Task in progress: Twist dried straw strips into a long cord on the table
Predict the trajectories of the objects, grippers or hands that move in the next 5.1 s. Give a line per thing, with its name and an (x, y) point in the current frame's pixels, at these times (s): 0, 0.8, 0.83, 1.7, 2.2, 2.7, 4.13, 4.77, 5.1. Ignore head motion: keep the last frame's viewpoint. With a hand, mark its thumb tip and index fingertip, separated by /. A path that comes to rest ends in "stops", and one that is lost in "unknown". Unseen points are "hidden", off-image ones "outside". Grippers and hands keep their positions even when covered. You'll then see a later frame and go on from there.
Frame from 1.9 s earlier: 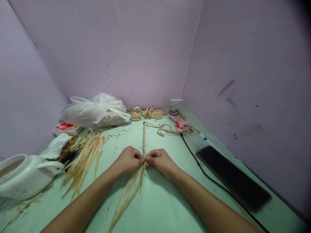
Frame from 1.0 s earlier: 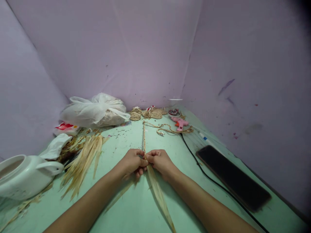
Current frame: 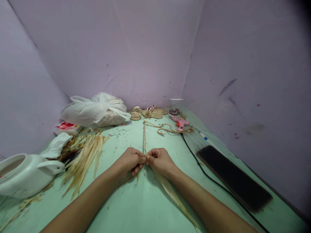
left hand: (145, 162)/(146, 164) (145, 163)/(143, 164) (145, 163)/(142, 164) (144, 164)/(144, 166) (139, 163)/(138, 168) unknown
right hand: (147, 158)/(146, 163) (150, 167)/(149, 169) (149, 170)/(148, 170) (146, 160)/(146, 166) (146, 161)/(146, 165) (146, 160)/(146, 162) (144, 175)/(144, 176) (143, 161)/(144, 167) (143, 161)/(142, 164)

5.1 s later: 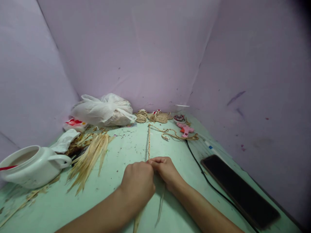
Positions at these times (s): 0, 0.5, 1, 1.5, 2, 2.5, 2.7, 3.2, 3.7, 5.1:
left hand: (149, 176)/(149, 176) (152, 163)/(151, 167) (147, 169)/(146, 172) (150, 170)/(150, 171) (152, 168)/(147, 171) (146, 170)/(145, 172) (147, 169)/(148, 172) (146, 171)/(144, 175) (152, 178)/(151, 182) (152, 172)/(154, 172)
right hand: (148, 163)/(147, 166) (148, 164)/(150, 169) (155, 168)/(155, 172) (151, 182)/(149, 179) (149, 164)/(151, 166) (151, 170)/(153, 174) (152, 169)/(152, 172) (150, 168)/(150, 170) (149, 165)/(151, 166) (159, 145)/(160, 147)

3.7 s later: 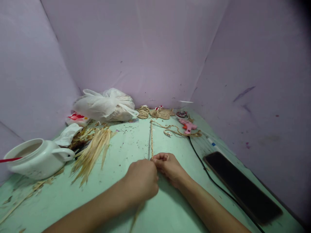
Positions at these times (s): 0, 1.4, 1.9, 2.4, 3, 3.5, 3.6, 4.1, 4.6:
dried straw strip: hidden hidden (108, 146) (126, 131) (176, 172) (170, 173) (170, 173) (175, 177) (175, 181)
left hand: (154, 173)/(153, 177) (154, 167)/(156, 168) unknown
right hand: (151, 160)/(153, 161) (162, 140)/(162, 143) (108, 137)/(110, 137) (121, 120)/(124, 121) (161, 163)/(161, 164) (162, 173)/(159, 164) (160, 172)/(159, 163) (159, 164)/(157, 161) (157, 163)/(159, 164)

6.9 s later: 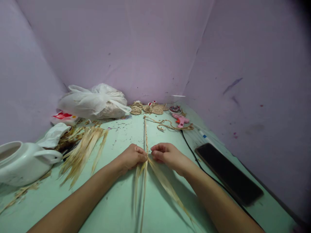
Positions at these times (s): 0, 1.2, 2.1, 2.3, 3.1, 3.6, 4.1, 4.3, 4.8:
left hand: (147, 160)/(146, 162) (155, 179)/(155, 179) (145, 160)/(142, 165) (148, 161)/(146, 167) (152, 162)/(149, 166) (147, 163)/(141, 170) unknown
right hand: (153, 156)/(150, 155) (146, 158)/(147, 161) (150, 159)/(150, 162) (155, 160)/(154, 164) (157, 150)/(154, 155) (151, 160)/(152, 163) (150, 162)/(150, 162) (151, 159)/(151, 161) (154, 162)/(151, 164)

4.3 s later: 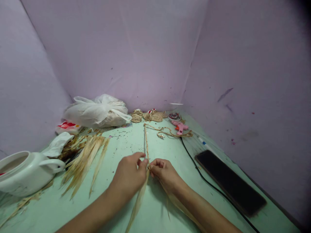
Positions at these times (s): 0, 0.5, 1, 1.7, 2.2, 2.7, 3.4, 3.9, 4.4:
left hand: (149, 164)/(149, 164) (146, 173)/(143, 176) (149, 174)/(143, 175) (152, 173)/(149, 175) (145, 177)/(143, 187) unknown
right hand: (150, 168)/(151, 170) (154, 171)/(151, 172) (154, 182)/(152, 183) (149, 170)/(149, 175) (148, 170)/(149, 175) (147, 169)/(148, 172) (155, 175)/(152, 177) (154, 189)/(152, 188) (151, 163)/(151, 171)

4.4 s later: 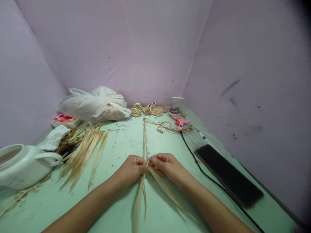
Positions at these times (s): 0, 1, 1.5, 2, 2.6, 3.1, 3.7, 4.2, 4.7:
left hand: (150, 169)/(146, 174) (151, 181)/(149, 185) (149, 170)/(146, 176) (145, 173)/(141, 176) (149, 171)/(145, 176) (143, 177)/(140, 185) (151, 174)/(144, 185) (149, 171)/(151, 173) (145, 172)/(142, 177)
right hand: (151, 157)/(151, 165) (144, 164)/(145, 169) (147, 170)/(148, 175) (154, 176)/(153, 180) (153, 159)/(152, 167) (149, 171)/(149, 174) (149, 171)/(150, 174) (147, 168)/(149, 173) (149, 169)/(149, 172)

